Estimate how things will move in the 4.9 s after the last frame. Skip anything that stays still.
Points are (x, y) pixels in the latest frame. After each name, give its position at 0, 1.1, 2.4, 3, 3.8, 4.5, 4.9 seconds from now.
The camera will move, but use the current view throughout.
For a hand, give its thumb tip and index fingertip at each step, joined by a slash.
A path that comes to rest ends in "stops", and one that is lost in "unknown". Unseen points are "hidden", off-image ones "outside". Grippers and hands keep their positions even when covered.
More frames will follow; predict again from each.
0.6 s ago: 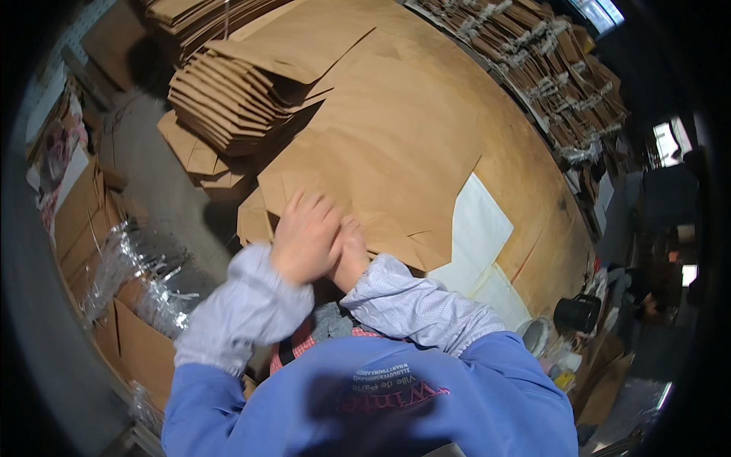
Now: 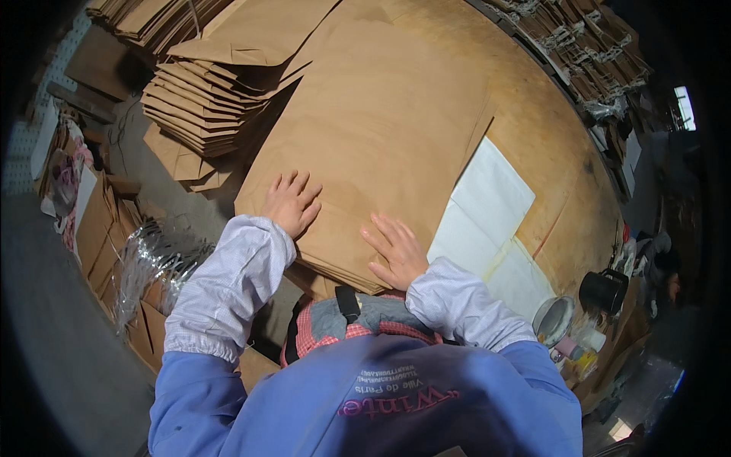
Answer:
stack of brown paper bags: (371, 154) (376, 141) (330, 171) (355, 148) (390, 161) (589, 215) (548, 216)
left hand: (315, 206)/(315, 187) (284, 173)/(265, 153) (262, 244)/(273, 233) (289, 194)/(301, 194) (350, 185)/(345, 184) (545, 222)/(557, 188) (494, 247)/(490, 221)
right hand: (371, 266)/(365, 231) (398, 217)/(421, 204) (354, 233)/(359, 200) (348, 154)/(362, 149) (372, 197)/(384, 180) (587, 264)/(579, 219) (508, 284)/(501, 268)

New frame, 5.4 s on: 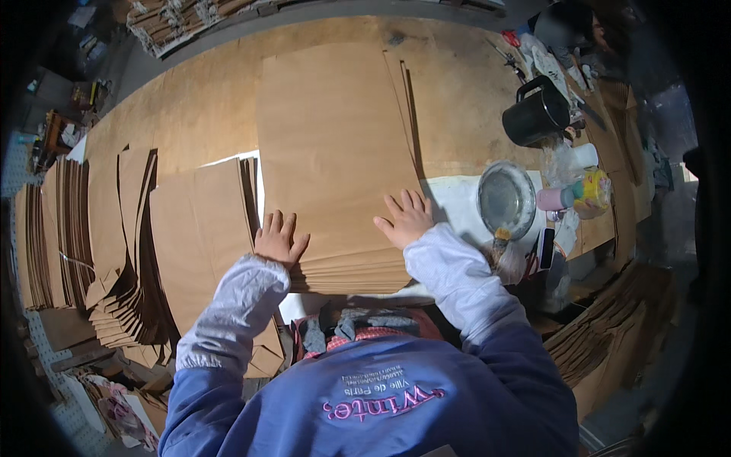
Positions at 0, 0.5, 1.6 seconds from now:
left hand: (308, 239)/(291, 214) (308, 271)/(294, 242) (281, 246)/(285, 252)
right hand: (381, 219)/(394, 193) (389, 256)/(402, 224) (384, 232)/(388, 216)

